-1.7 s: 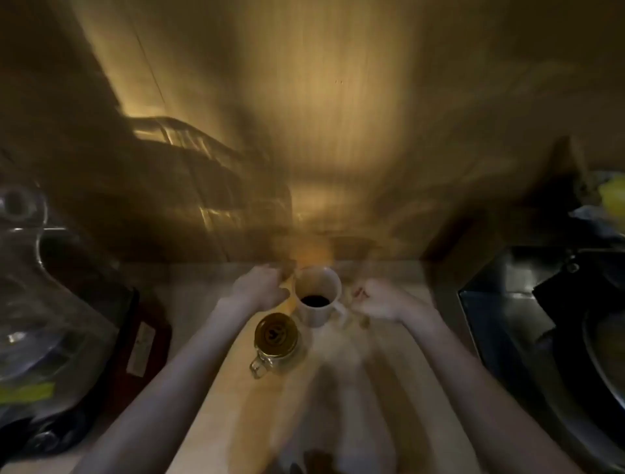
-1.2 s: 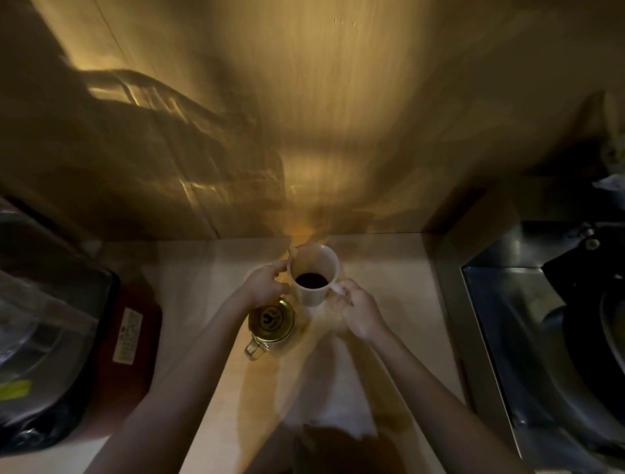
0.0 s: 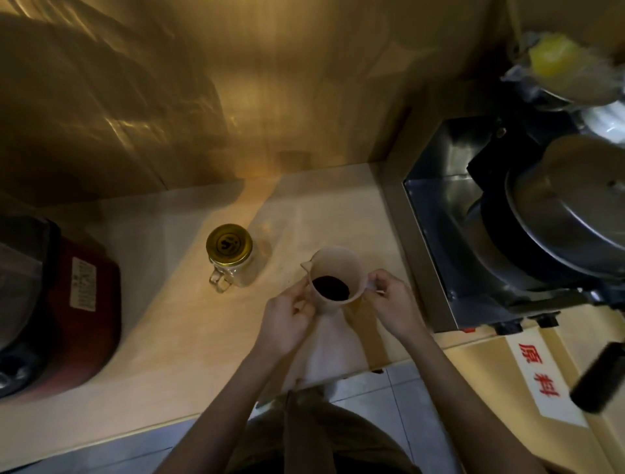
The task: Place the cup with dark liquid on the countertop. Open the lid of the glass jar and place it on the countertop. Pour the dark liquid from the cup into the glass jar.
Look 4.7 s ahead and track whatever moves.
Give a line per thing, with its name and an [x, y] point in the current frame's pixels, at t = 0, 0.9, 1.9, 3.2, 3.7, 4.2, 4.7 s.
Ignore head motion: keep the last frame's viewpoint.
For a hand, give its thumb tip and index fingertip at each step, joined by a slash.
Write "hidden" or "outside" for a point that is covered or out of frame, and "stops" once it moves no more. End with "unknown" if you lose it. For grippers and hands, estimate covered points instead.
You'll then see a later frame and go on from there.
translucent plastic measuring cup: [335, 279] [322, 298] [322, 298] [322, 298] [322, 298] [319, 297] [322, 259]
gold metal jar lid: [228, 243] [228, 243] [227, 235] [293, 237] [289, 243] stops
left hand: [311, 303]/[318, 266] [229, 291]/[225, 276] [255, 273]/[216, 248] [262, 280]/[228, 250] [261, 277]/[227, 249] [253, 282]/[218, 259] [215, 265]/[239, 288]
right hand: [364, 290]/[364, 290] [320, 246]/[308, 243] [223, 258]/[209, 221] [289, 257]/[296, 216] [344, 251]/[339, 262] [355, 289]/[348, 310] [360, 244]/[357, 271]

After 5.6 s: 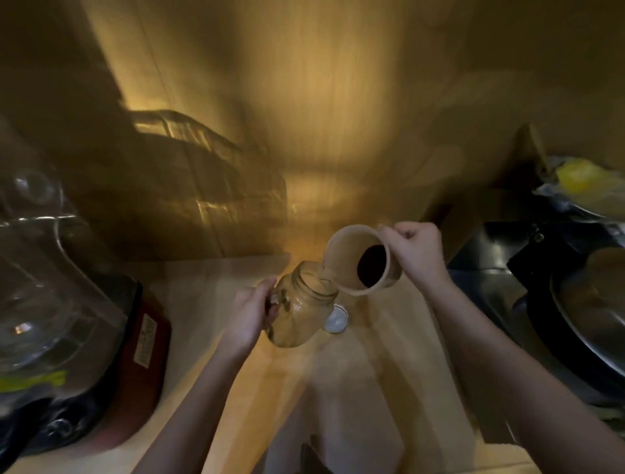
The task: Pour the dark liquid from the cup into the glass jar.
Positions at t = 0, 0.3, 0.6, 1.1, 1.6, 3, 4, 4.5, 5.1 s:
translucent plastic measuring cup: [362, 260] [351, 245] [352, 230] [355, 216] [350, 202] [345, 183] [342, 170] [342, 163] [342, 151]
glass jar with handle: [301, 306] [306, 303] [315, 299] [322, 289] [321, 280] [324, 273] [323, 269] stops
left hand: [274, 276]/[273, 308] [282, 267]/[286, 296] [284, 263]/[286, 299] [292, 255]/[297, 295] [289, 249]/[294, 287] [291, 244]/[298, 271] [292, 240]/[296, 264] stops
right hand: [377, 226]/[395, 253] [351, 200]/[377, 219] [354, 180]/[385, 200] [350, 173]/[381, 190] [343, 165]/[368, 182] [329, 152]/[354, 170] [318, 148]/[341, 166] stops

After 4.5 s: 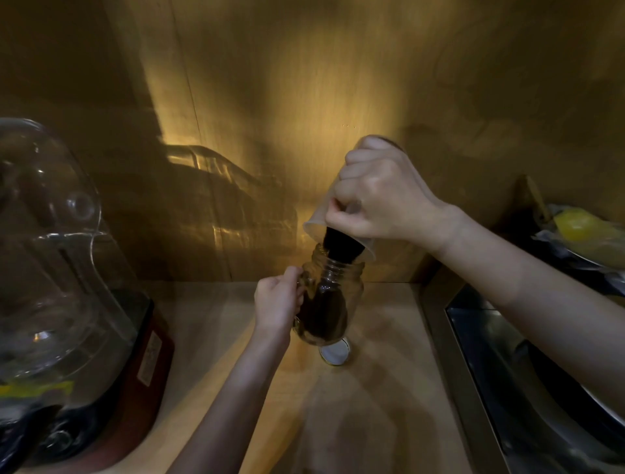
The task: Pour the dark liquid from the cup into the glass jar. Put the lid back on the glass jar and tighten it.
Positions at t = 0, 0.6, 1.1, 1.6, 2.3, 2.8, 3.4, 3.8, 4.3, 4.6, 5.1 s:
translucent plastic measuring cup: [351, 203] [351, 193] [350, 191] [351, 194] [342, 233] [318, 293] [303, 300] stops
glass jar with handle: [329, 297] [328, 295] [327, 298] [327, 303] [313, 321] [290, 360] [279, 366] [292, 362] [295, 369] [295, 369] [290, 371]
gold metal jar lid: [335, 351] [335, 351] [335, 351] [335, 351] [335, 351] [335, 351] [335, 351] [330, 349] [344, 351] [330, 349] [303, 349]
left hand: [301, 267]/[301, 290] [299, 266]/[300, 290] [299, 268]/[300, 291] [302, 272]/[302, 295] [290, 294]/[291, 315] [265, 337]/[273, 351] [245, 350]/[258, 369] [261, 350]/[265, 374] [266, 357]/[268, 377] [263, 356]/[271, 367] [301, 391]/[280, 346]
right hand: [329, 188]/[349, 204] [328, 189]/[351, 208] [329, 197]/[352, 215] [330, 208]/[352, 223] [341, 225]/[366, 247] [337, 272]/[340, 289] [344, 306]/[339, 309] [318, 361]/[335, 330] [337, 373]/[339, 327] [331, 377]/[322, 321] [300, 379]/[288, 320]

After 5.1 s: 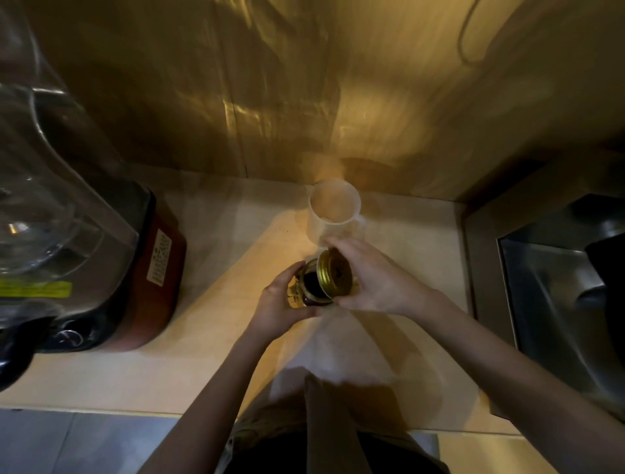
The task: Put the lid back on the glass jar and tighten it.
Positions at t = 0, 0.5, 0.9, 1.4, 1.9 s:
gold metal jar lid: [335, 273] [317, 279] [317, 278] [322, 279] [321, 282]
right hand: [328, 303]/[318, 238] [314, 303]/[300, 256] [304, 296]/[315, 260] [336, 301]/[317, 250] [329, 306]/[299, 253]

